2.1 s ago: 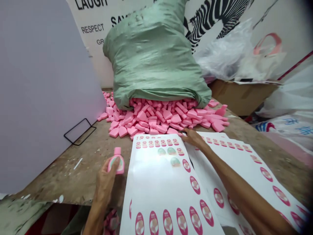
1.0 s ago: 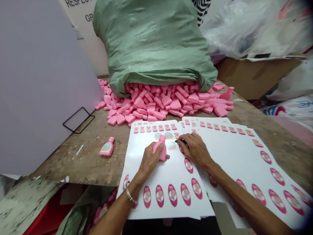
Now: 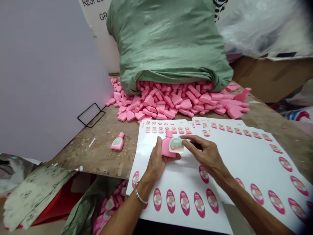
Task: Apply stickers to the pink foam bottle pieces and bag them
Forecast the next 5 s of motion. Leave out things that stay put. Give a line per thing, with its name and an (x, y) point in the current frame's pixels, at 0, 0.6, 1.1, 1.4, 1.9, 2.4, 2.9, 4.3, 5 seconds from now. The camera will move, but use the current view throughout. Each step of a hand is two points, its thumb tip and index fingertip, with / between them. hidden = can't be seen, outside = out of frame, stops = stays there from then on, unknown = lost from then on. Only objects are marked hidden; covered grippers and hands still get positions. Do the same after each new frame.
pink foam bottle: (168, 145) (166, 145) (166, 143) (156, 153) (112, 160) stops
pink foam bottle: hidden hidden hidden hidden (184, 121) (166, 142) stops
black tweezers: (195, 144) (187, 147) (184, 142) (185, 129) (200, 116) (179, 136) (180, 136) (184, 140) (184, 133)
round green sticker: (176, 145) (169, 146) (168, 145) (157, 156) hidden hidden hidden hidden hidden
round green sticker: (170, 135) (170, 135) (170, 135) (170, 135) (170, 135) (173, 137) (172, 138) (165, 143) (165, 142)
left hand: (160, 136)/(175, 143) (157, 136)/(175, 141) (174, 146)/(175, 142) (157, 154)/(158, 150) (140, 150)/(137, 138) (168, 135)/(167, 140) (167, 134)/(167, 138) (153, 131)/(170, 135) (173, 145)/(173, 140)
right hand: (184, 142)/(182, 139) (176, 143)/(174, 141) (174, 144)/(177, 136) (177, 129)/(180, 125) (190, 120)/(193, 121) (180, 134)/(180, 135) (178, 135)/(180, 137) (172, 138)/(170, 136) (168, 140)/(173, 130)

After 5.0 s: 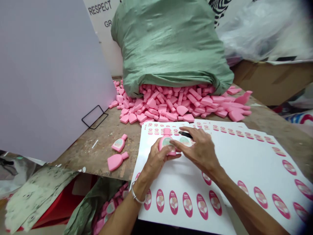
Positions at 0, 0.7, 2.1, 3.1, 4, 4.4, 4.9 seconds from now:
pink foam bottle: (166, 142) (132, 161) stops
pink foam bottle: hidden (192, 117) (177, 139) (178, 141) (137, 154) (121, 159) (121, 159)
pink foam bottle: hidden hidden hidden hidden hidden (173, 134) (154, 145)
black tweezers: (185, 134) (200, 116) (206, 134) (198, 141) (187, 113) (187, 137) (236, 154)
white sticker sheet: (180, 173) (180, 173) (180, 173) (180, 173) (180, 173) (180, 173) (198, 167)
round green sticker: (185, 141) (185, 141) (189, 134) (179, 142) hidden hidden hidden
left hand: (175, 146)/(175, 141) (156, 142)/(154, 136) (175, 130)/(181, 137) (170, 129)/(185, 138) (130, 145)/(126, 139) (176, 142)/(174, 133) (162, 146)/(159, 143)
right hand: (170, 141)/(175, 132) (186, 122)/(194, 118) (195, 132)/(198, 135) (185, 138)/(183, 138) (181, 114)/(188, 113) (179, 138)/(182, 138) (223, 152)/(230, 159)

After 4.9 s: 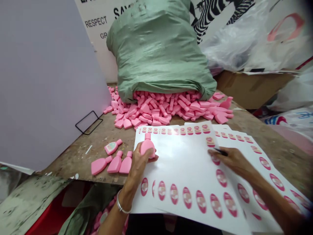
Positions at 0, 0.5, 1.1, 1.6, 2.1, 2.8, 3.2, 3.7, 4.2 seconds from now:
pink foam bottle: (147, 147) (163, 158) (169, 167) (171, 167) (167, 168) (166, 169) (166, 168) (119, 156) (118, 150)
black tweezers: (220, 152) (255, 147) (185, 163) (188, 165) (202, 162) (184, 168) (186, 158) (165, 118) (175, 149)
white sticker sheet: (188, 166) (236, 169) (227, 168) stops
round green sticker: hidden (177, 171) hidden hidden (186, 162) (170, 172) (170, 170) hidden hidden
left hand: (154, 147)/(151, 144) (165, 156)/(167, 158) (171, 164)/(172, 164) (173, 165)/(174, 164) (164, 162)/(171, 163) (159, 160)/(177, 164) (175, 172)/(175, 164) (125, 161)/(116, 149) (157, 151)/(157, 150)
right hand: (209, 150)/(215, 157) (231, 147)/(234, 152) (184, 163)/(185, 164) (185, 164)/(185, 166) (188, 161)/(191, 163) (177, 166)/(173, 163) (173, 165)/(177, 150) (163, 120)/(165, 117) (168, 153)/(169, 152)

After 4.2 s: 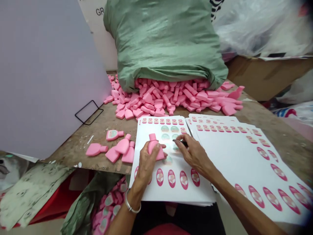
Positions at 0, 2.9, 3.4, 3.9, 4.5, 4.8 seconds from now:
pink foam bottle: (155, 148) (149, 162) (137, 157) (127, 151) stops
pink foam bottle: hidden hidden hidden (154, 125) (179, 120) (183, 116)
black tweezers: (180, 142) (177, 128) (161, 109) (161, 127) (194, 134) (211, 140)
left hand: (161, 143)/(161, 142) (151, 165)/(146, 149) (143, 139)/(146, 139) (150, 127)/(162, 135) (164, 131)/(162, 135) (190, 116)/(176, 114)
right hand: (173, 145)/(173, 144) (166, 131)/(167, 127) (161, 111)/(160, 108) (162, 126)/(157, 122) (184, 134)/(189, 140) (201, 137)/(205, 144)

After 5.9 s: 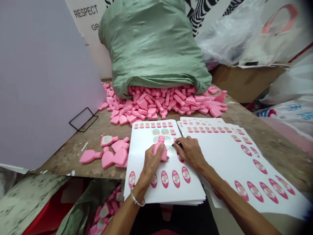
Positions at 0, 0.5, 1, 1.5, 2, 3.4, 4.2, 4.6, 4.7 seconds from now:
pink foam bottle: (108, 140) (108, 140) (108, 140) (108, 140) (108, 140) (108, 140) (86, 167) hidden hidden
pink foam bottle: (89, 156) (89, 156) (89, 156) (89, 156) (89, 156) (89, 156) (77, 188) hidden hidden
pink foam bottle: (119, 145) (119, 145) (119, 145) (119, 145) (119, 145) (119, 145) (104, 161) hidden hidden
pink foam bottle: (121, 156) (121, 156) (121, 156) (121, 156) (121, 156) (121, 156) (108, 181) (119, 162) (119, 162)
pink foam bottle: (160, 149) (161, 150) (161, 150) (161, 150) (159, 150) (149, 153) hidden hidden hidden
black tweezers: (177, 144) (177, 145) (177, 145) (187, 140) (175, 147) (170, 126) (111, 167) (128, 159) (136, 150)
round green sticker: hidden hidden hidden (172, 143) (161, 153) (150, 154) hidden hidden hidden
left hand: (165, 144)/(164, 148) (166, 143)/(166, 147) (163, 144)/(165, 148) (158, 141)/(165, 148) (149, 142)/(163, 144) (152, 150)/(155, 153) (89, 165)/(93, 161) (82, 203)/(84, 190) (97, 164)/(97, 157)
right hand: (175, 144)/(176, 145) (173, 145)/(176, 146) (174, 145)/(175, 146) (175, 140)/(178, 142) (166, 147)/(164, 145) (161, 128)/(163, 125) (118, 163)/(116, 163) (130, 157)/(127, 154) (138, 150)/(132, 144)

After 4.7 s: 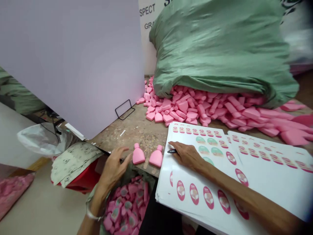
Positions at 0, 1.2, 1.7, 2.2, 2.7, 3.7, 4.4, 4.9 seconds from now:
pink foam bottle: hidden (156, 114) (175, 134) (198, 155) (196, 154) (199, 157) (203, 156) (193, 165)
black tweezers: (172, 151) (252, 175) (225, 156) (218, 156) (216, 155) (222, 159) (222, 158) (220, 143)
round green sticker: (203, 150) (203, 150) (203, 150) (203, 150) (204, 157) (200, 160) (202, 159) (193, 168)
left hand: (138, 152)/(137, 146) (162, 114)/(157, 113) (180, 132)/(176, 132) (208, 153)/(202, 152) (205, 152)/(199, 151) (191, 143)/(206, 152) (213, 162)/(209, 153) (205, 179)/(200, 162)
right hand: (175, 152)/(169, 144) (242, 169)/(248, 174) (223, 154)/(224, 156) (218, 154)/(219, 157) (211, 153)/(213, 155) (211, 156)/(205, 153) (210, 155)/(207, 152) (203, 143)/(205, 135)

